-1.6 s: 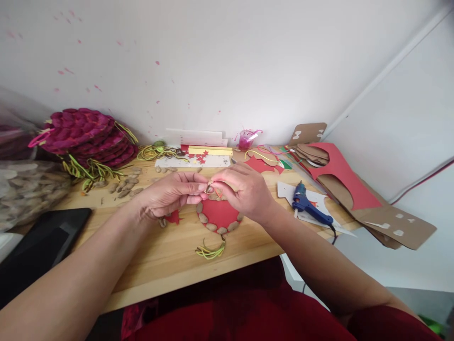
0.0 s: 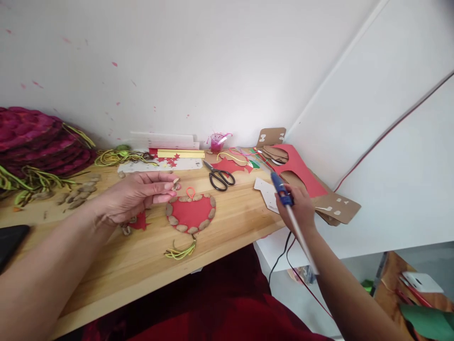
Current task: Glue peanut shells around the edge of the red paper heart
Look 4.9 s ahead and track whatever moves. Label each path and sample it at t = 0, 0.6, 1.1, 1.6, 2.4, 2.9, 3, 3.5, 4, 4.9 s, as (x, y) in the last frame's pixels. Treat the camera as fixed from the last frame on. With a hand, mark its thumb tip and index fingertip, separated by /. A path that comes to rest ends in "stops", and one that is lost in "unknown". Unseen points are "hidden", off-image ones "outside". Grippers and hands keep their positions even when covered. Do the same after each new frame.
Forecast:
blue hot glue gun: (282, 191) (276, 192) (275, 182) (208, 159) (212, 168) stops
peanut shell half: (177, 184) (177, 185) (179, 186) (174, 177) stops
left hand: (175, 192)/(175, 179) (176, 191)/(175, 180) (179, 190)/(179, 182) (173, 180)/(174, 173) (169, 175)/(167, 173) stops
right hand: (278, 195)/(280, 187) (275, 192)/(266, 200) (270, 181)/(265, 189) (207, 167)/(204, 181) (207, 177)/(208, 192) (205, 181)/(208, 195) (205, 181)/(207, 194) (204, 182)/(204, 192) (205, 181)/(202, 189) (204, 181)/(201, 190)

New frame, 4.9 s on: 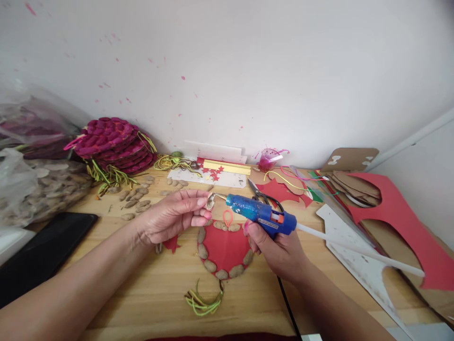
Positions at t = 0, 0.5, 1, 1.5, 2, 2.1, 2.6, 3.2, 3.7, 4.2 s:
blue hot glue gun: (262, 214) (259, 213) (257, 221) (255, 221) (257, 220) (257, 220) (255, 221) (255, 220) (253, 217) (264, 193)
peanut shell half: (211, 202) (211, 202) (208, 196) (208, 196) (208, 197) (208, 197) (207, 195) (208, 195) (208, 195) (234, 228)
left hand: (209, 204)/(209, 199) (208, 205)/(208, 200) (207, 197)/(205, 194) (207, 199)/(206, 194) (207, 199)/(206, 194) (207, 199)/(206, 194) (206, 197)/(205, 194) (206, 197)/(205, 194) (208, 197)/(206, 195) (228, 233)/(229, 226)
right hand: (247, 223)/(241, 230) (246, 222)/(250, 240) (243, 234)/(251, 247) (242, 234)/(253, 247) (242, 232)/(251, 244) (242, 231)/(251, 243) (242, 232)/(252, 246) (242, 231)/(251, 244) (243, 227)/(240, 233) (259, 193)/(253, 206)

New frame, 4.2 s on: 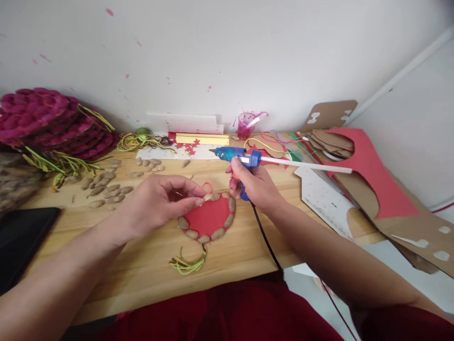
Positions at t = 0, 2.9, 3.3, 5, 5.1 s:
blue hot glue gun: (238, 158) hidden (242, 166) stops
peanut shell half: (209, 197) (223, 202) (227, 202) hidden (222, 205)
left hand: (202, 202)/(204, 196) (213, 198)/(221, 199) (209, 221)/(230, 204) (240, 236)/(253, 232) (277, 274)/(283, 274)

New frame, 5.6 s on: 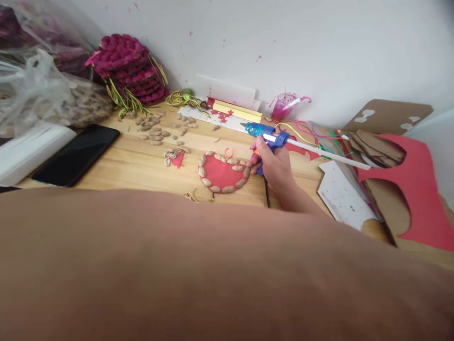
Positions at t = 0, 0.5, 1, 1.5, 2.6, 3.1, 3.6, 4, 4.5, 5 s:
right hand: (254, 134)/(253, 150) (254, 136)/(252, 152) (252, 136)/(251, 148) (248, 140)/(249, 151) stops

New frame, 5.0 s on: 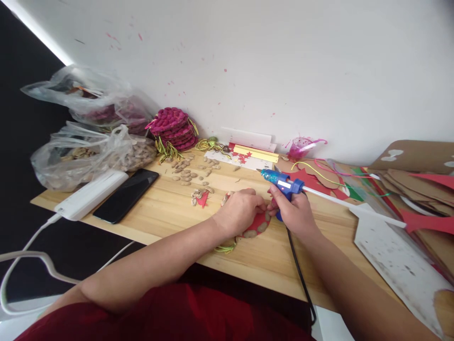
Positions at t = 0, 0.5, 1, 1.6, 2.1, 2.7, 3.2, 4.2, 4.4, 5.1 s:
blue hot glue gun: (283, 183) (282, 182) (287, 181) (286, 183) (288, 181) stops
left hand: (259, 206)/(264, 213) (258, 206)/(263, 213) (219, 154)/(222, 159) (215, 159)/(218, 161) (227, 164)/(225, 165) (219, 167)/(217, 170) (206, 154)/(201, 161) (211, 168)/(211, 171) (207, 159)/(203, 165) (185, 150)/(193, 151)
right hand: (268, 184)/(269, 193) (269, 184)/(270, 193) (275, 183)/(272, 191) (273, 183)/(273, 193) (275, 182)/(273, 192) (276, 183)/(274, 191) (278, 178)/(277, 189) (275, 179)/(276, 190) stops

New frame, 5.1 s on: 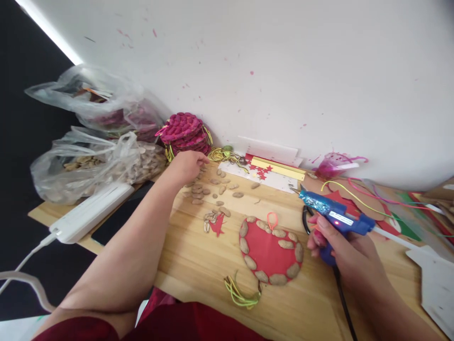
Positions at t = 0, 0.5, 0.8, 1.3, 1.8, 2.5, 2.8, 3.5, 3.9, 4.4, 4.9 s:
left hand: (198, 162)/(206, 162) (196, 172)/(209, 172) (204, 171)/(217, 169) (207, 176)/(224, 176) (180, 177)/(189, 175) (175, 169)/(183, 165) (184, 175)/(189, 174) (188, 180)/(193, 179) (202, 169)/(204, 169) (204, 168)/(207, 166) (221, 173)/(223, 174)

